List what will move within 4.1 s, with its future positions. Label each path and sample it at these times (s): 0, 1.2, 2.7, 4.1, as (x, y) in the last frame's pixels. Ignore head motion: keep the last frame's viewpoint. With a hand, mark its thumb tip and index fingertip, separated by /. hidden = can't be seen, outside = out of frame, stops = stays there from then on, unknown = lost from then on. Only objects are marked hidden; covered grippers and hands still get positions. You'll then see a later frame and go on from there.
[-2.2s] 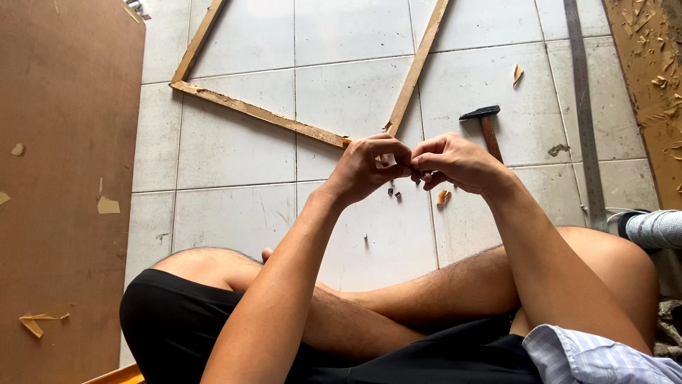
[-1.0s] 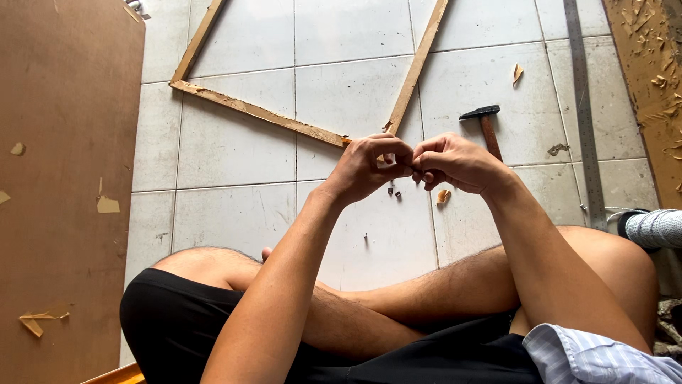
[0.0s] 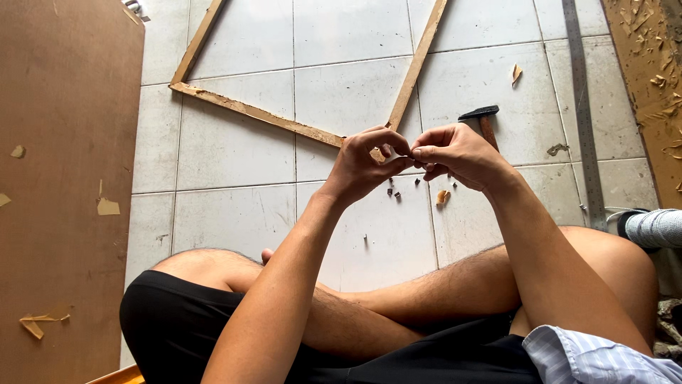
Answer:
rectangular wooden frame: (309, 54) (309, 54) (309, 54) (309, 20)
small metal V-nail: (412, 159) (411, 162) (400, 131) (380, 136)
left hand: (412, 163)/(411, 152) (407, 163)/(406, 163) (379, 174)/(360, 142) (387, 156)/(364, 132)
right hand: (412, 154)/(410, 153) (409, 162)/(405, 163) (399, 130)/(399, 130) (382, 130)/(379, 127)

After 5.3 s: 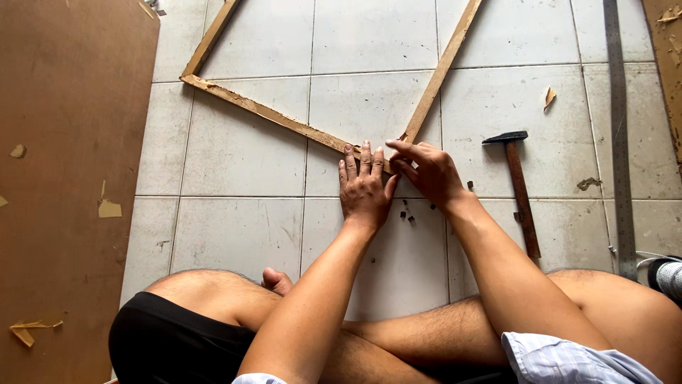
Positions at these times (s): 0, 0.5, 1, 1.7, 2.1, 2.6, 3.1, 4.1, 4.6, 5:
hammer with wooden handle: (519, 189) (519, 189) (519, 189) (419, 188) (413, 189) (421, 175) (415, 172) (508, 176) stops
small metal V-nail: hidden hidden hidden hidden hidden hidden hidden hidden (408, 173) (389, 162)
left hand: (398, 178)/(379, 151) (398, 179)/(379, 151) (399, 178)/(378, 151) (399, 179)/(379, 151) (398, 178)/(378, 150) (397, 179)/(378, 150) (394, 179)/(376, 150) (374, 175)/(378, 149) (376, 177)/(379, 149) (378, 178)/(379, 148)
right hand: (393, 161)/(386, 142) (396, 164)/(393, 135) (465, 149)/(462, 127) (416, 193)/(407, 161) (411, 197)/(398, 168) (417, 186)/(414, 152) (409, 185)/(408, 148) (427, 206)/(416, 202) (406, 176)/(404, 162) (390, 165)/(386, 161)

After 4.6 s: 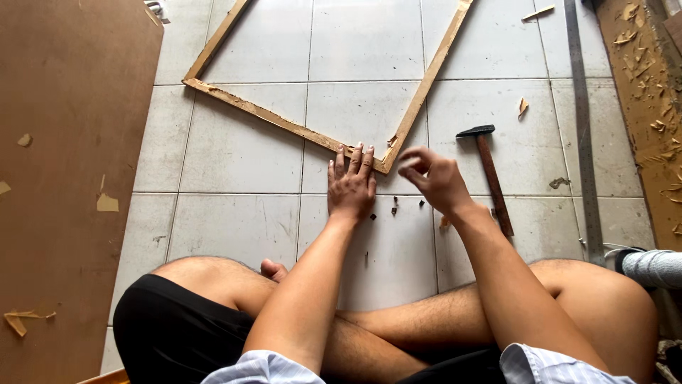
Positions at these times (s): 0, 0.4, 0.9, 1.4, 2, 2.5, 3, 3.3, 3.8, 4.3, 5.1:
rectangular wooden frame: (327, 54) (327, 61) (325, 67) (324, 70) (324, 69) (323, 69) (323, 69) (324, 69) (325, 68) (325, 67) (331, 59)
hammer with wooden handle: (491, 175) (491, 175) (491, 175) (491, 175) (491, 175) (491, 175) (491, 175) (491, 175) (491, 175) (491, 175) (431, 170)
small metal V-nail: (401, 169) (383, 160) (385, 163) (385, 164) (386, 160) (385, 159) (400, 151) (389, 162) (385, 166) (386, 167) hidden
left hand: (371, 175)/(373, 149) (373, 176)/(374, 148) (373, 177)/(373, 149) (374, 177)/(374, 149) (374, 178)/(374, 149) (374, 177)/(373, 149) (388, 179)/(373, 148) stops
right hand: (400, 171)/(397, 159) (384, 163)/(380, 158) (389, 167)/(386, 161) (402, 159)/(399, 143) (389, 157)/(387, 152) (393, 152)/(388, 146) (403, 151)/(400, 141) (394, 163)/(384, 155) (390, 167)/(386, 138) (390, 167)/(387, 138) (429, 174)/(429, 162)

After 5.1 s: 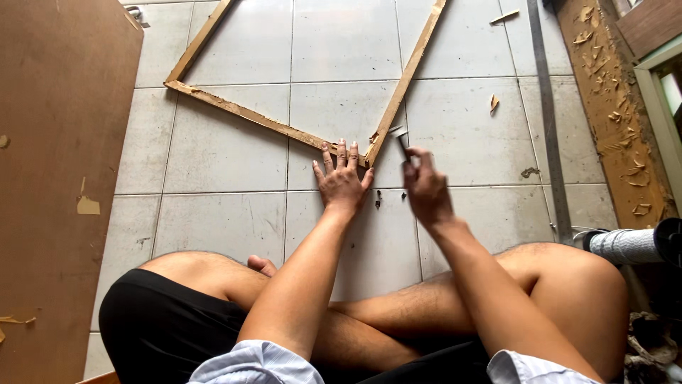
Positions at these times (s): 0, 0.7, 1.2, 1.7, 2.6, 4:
rectangular wooden frame: (310, 55) (307, 55) (306, 59) (306, 58) (321, 27) outside
hammer with wooden handle: (408, 158) (387, 173) (381, 178) (380, 176) (488, 153) (484, 149)
left hand: (371, 171)/(355, 145) (370, 171)/(353, 143) (370, 172)/(353, 144) (370, 171)/(352, 143) (366, 172)/(328, 150) (274, 141)/(261, 126)
right hand: (406, 162)/(406, 152) (381, 176)/(376, 148) (378, 183)/(370, 158) (380, 185)/(370, 158) (464, 166)/(479, 142) (367, 99)/(367, 86)

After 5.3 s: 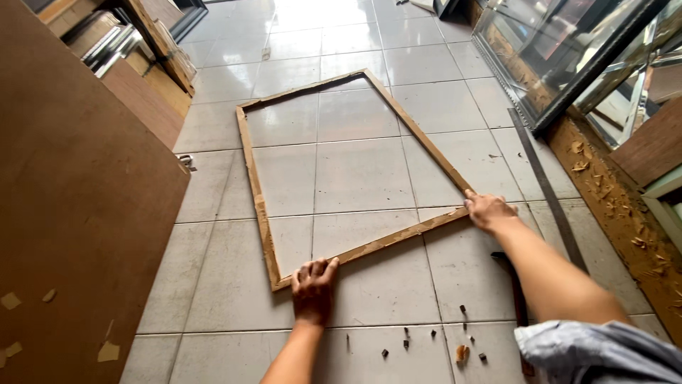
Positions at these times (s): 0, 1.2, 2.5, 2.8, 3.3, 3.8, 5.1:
rectangular wooden frame: (336, 165) (336, 172) (341, 177) (344, 174) (342, 177) (343, 178) (338, 185)
left hand: (326, 276)/(335, 259) (391, 310)/(377, 274) (379, 305)/(367, 292) (380, 305)/(366, 295) (377, 304)/(373, 272) (386, 309)/(372, 274) (386, 308)/(371, 273)
right hand: (468, 197)/(468, 189) (385, 274)/(378, 266) (390, 305)/(383, 282) (388, 303)/(383, 276) (384, 300)/(381, 276) (385, 300)/(384, 274) (433, 318)/(427, 304)

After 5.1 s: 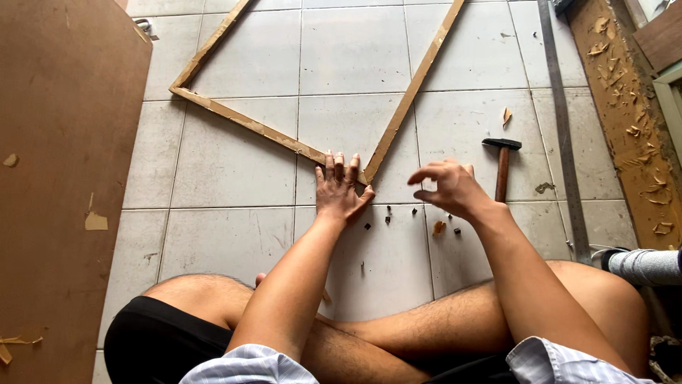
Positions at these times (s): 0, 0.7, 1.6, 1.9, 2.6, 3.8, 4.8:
hammer with wooden handle: (502, 176) (502, 176) (502, 176) (502, 176) (502, 176) (391, 189) (389, 195)
small metal V-nail: (389, 209) (385, 201) (364, 172) (365, 173) (365, 174) hidden hidden
right hand: (414, 195)/(410, 183) (382, 201)/(379, 199) (369, 173)/(365, 141) (371, 174)/(368, 140) (378, 168)/(380, 135) (393, 200)/(381, 169) (387, 205)/(377, 177)

